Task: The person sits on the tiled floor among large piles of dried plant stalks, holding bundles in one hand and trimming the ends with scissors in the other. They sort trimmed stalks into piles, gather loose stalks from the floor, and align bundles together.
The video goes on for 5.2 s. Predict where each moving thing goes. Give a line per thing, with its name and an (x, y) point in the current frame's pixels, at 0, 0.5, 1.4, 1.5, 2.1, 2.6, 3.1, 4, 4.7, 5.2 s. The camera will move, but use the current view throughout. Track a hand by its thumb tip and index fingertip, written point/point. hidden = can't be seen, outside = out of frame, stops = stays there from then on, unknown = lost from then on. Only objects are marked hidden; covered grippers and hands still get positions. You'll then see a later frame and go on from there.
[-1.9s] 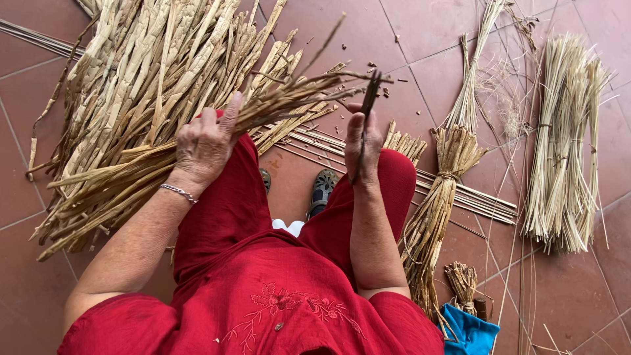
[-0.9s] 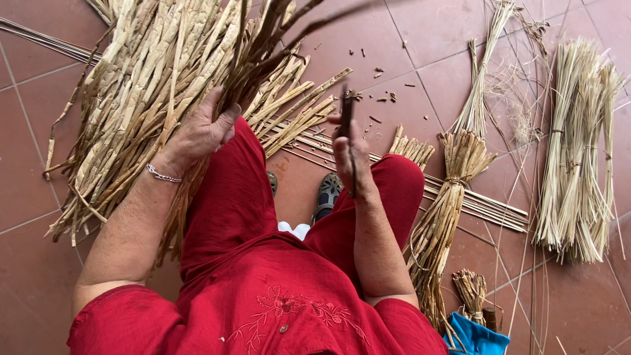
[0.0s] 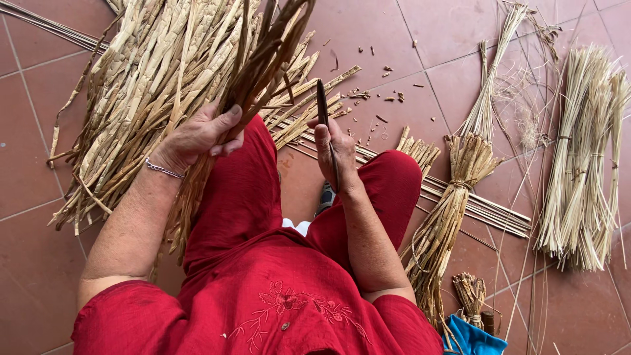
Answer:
black metal scissors: (323, 116) (314, 137) (349, 111) (346, 111) (367, 110) (363, 111) (341, 111) (375, 111) (385, 112) (367, 114)
bundle of dried stalks: (222, 118) (233, 130) (222, 128) (225, 134) (234, 140) (240, 143) (241, 134) (243, 138) (237, 134) (216, 128)
left hand: (240, 109)/(250, 118) (241, 133)/(255, 129) (223, 129)/(233, 144) (226, 137)/(235, 151) (231, 142)/(228, 165) (243, 145)/(245, 166) (249, 142)/(258, 146) (251, 147)/(259, 152) (243, 143)/(253, 145) (221, 137)/(229, 148)
right hand: (320, 125)/(313, 120) (298, 145)/(310, 121) (351, 116)/(334, 105) (351, 115)/(333, 104) (368, 121)/(350, 104) (366, 116)/(346, 115) (349, 122)/(325, 118) (375, 114)/(358, 109) (385, 118)/(367, 113) (389, 115)/(350, 105)

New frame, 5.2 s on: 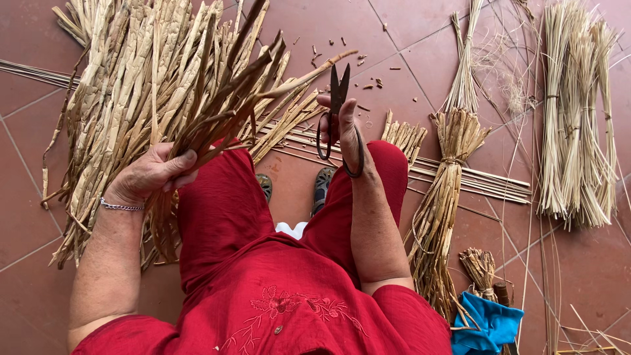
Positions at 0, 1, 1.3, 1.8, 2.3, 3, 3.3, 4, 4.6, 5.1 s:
black metal scissors: (336, 106) (348, 106) (345, 104) (323, 118) (326, 112) (303, 127) (304, 134) (463, 235) (489, 290) (415, 183)
bundle of dried stalks: (187, 146) (203, 156) (202, 161) (210, 145) (207, 150) (262, 129) (263, 127) (348, 162) (392, 179) (395, 155)
left hand: (194, 154)/(205, 163) (210, 166)/(221, 156) (213, 171)/(224, 158) (237, 154)/(230, 127) (229, 149)/(234, 123) (263, 146)/(241, 84) (259, 154)/(245, 93) unknown
right hand: (355, 105)/(319, 101) (349, 111)/(335, 94) (346, 111)/(330, 106) (308, 129)/(307, 115) (319, 118)/(321, 111) (274, 129)/(286, 109) (272, 126)/(284, 109) (438, 215)/(448, 217) (474, 272)/(488, 272) (407, 170)/(416, 175)

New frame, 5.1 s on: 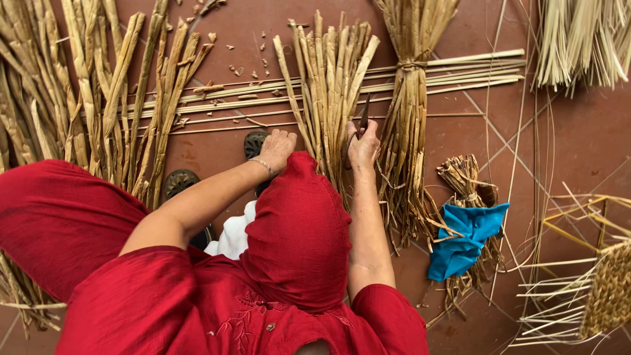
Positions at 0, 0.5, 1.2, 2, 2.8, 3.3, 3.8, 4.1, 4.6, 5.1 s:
black metal scissors: (361, 128) (361, 128) (346, 123) (292, 101) outside (135, 235) (132, 226) (132, 235) (135, 248) (147, 222)
bundle of dried stalks: hidden hidden (147, 129) outside outside (73, 273) (76, 261) (80, 269) (72, 255) (70, 276)
left hand: (306, 152)/(299, 140) (289, 136)/(293, 121) (169, 131)/(108, 103) outside outside (88, 293)/(89, 257) (61, 266)/(76, 245) (55, 264)/(53, 247) (44, 239)/(44, 230) (67, 317)/(47, 295)
right hand: (346, 114)/(360, 114) (347, 113)/(361, 112) (331, 112)/(346, 107) (262, 105)/(279, 81) outside (86, 235)/(77, 217) (93, 236)/(91, 209) (86, 239)/(76, 215) (76, 252)/(64, 223) (97, 210)/(100, 198)

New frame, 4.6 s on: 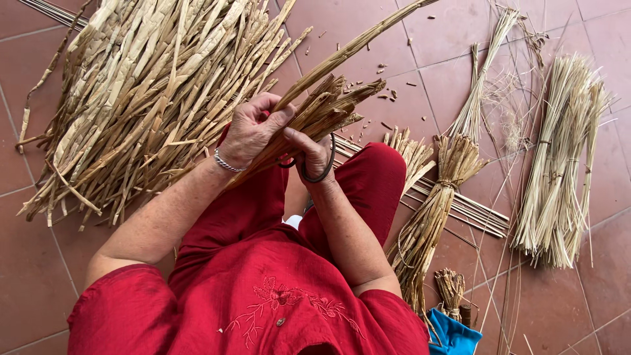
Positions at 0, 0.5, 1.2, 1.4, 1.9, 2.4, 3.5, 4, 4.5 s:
black metal scissors: (314, 153) (327, 144) (330, 135) (366, 116) (376, 124) (356, 129) (303, 132) (301, 130) (315, 128)
bundle of dried stalks: (281, 133) (259, 145) (272, 142) (243, 150) (236, 164) (241, 162) (220, 148) stops
left hand: (289, 113)/(290, 110) (226, 170)/(233, 148) (286, 166)/(296, 119) (258, 175)/(274, 131) (250, 182)/(266, 155) (258, 178)/(273, 150) (245, 144)/(246, 118) (240, 145)/(242, 127) (246, 150)/(246, 125)
right hand: (292, 131)/(292, 115) (321, 119)/(315, 117) (303, 132)/(308, 120) (360, 116)/(352, 102) (351, 119)/(359, 105) (331, 124)/(340, 112) (297, 139)/(293, 139) (299, 142)/(291, 135) (319, 133)/(300, 126)

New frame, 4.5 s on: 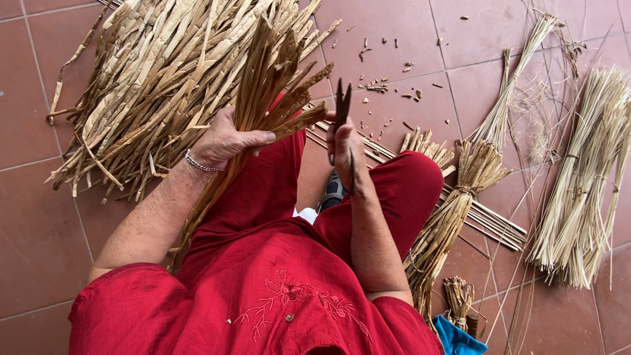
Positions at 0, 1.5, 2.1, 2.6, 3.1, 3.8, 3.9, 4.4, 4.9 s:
black metal scissors: (341, 120) (339, 124) (365, 116) (342, 122) (361, 119) (338, 125) (341, 122) (348, 118) (326, 120)
bundle of dried stalks: (245, 136) (259, 136) (249, 138) (251, 134) (247, 134) (262, 137) (265, 137) (251, 138) (239, 131)
left hand: (271, 136)/(274, 112) (280, 139)/(273, 117) (275, 139)/(277, 121) (276, 136)/(276, 121) (270, 134)/(272, 121) (287, 136)/(284, 119) (291, 140)/(286, 119) (275, 143)/(280, 125) (261, 132)/(261, 123)
right hand: (346, 125)/(325, 118) (332, 132)/(330, 118) (363, 117)/(343, 115) (334, 131)/(334, 115) (361, 125)/(342, 128) (313, 124)/(318, 121) (319, 121)/(319, 119) (331, 117)/(328, 109) (319, 128)/(321, 111)

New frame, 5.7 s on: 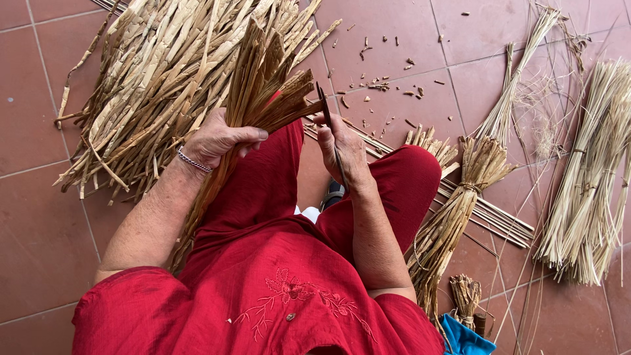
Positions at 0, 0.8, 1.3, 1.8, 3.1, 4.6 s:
black metal scissors: (326, 118) (332, 118) (332, 118) (330, 118) (330, 134) (340, 141)
bundle of dried stalks: (242, 133) (257, 133) (258, 134) (256, 134) (283, 129) (241, 100)
left hand: (264, 134)/(262, 126) (283, 132)/(282, 111) (285, 133)/(287, 114) (277, 128)/(280, 124) (287, 127)/(289, 113) (193, 63)/(190, 59)
right hand: (325, 128)/(321, 121) (325, 125)/(325, 114) (331, 125)/(323, 131) (327, 125)/(325, 123) (310, 123)/(308, 121) (356, 118)/(351, 117)

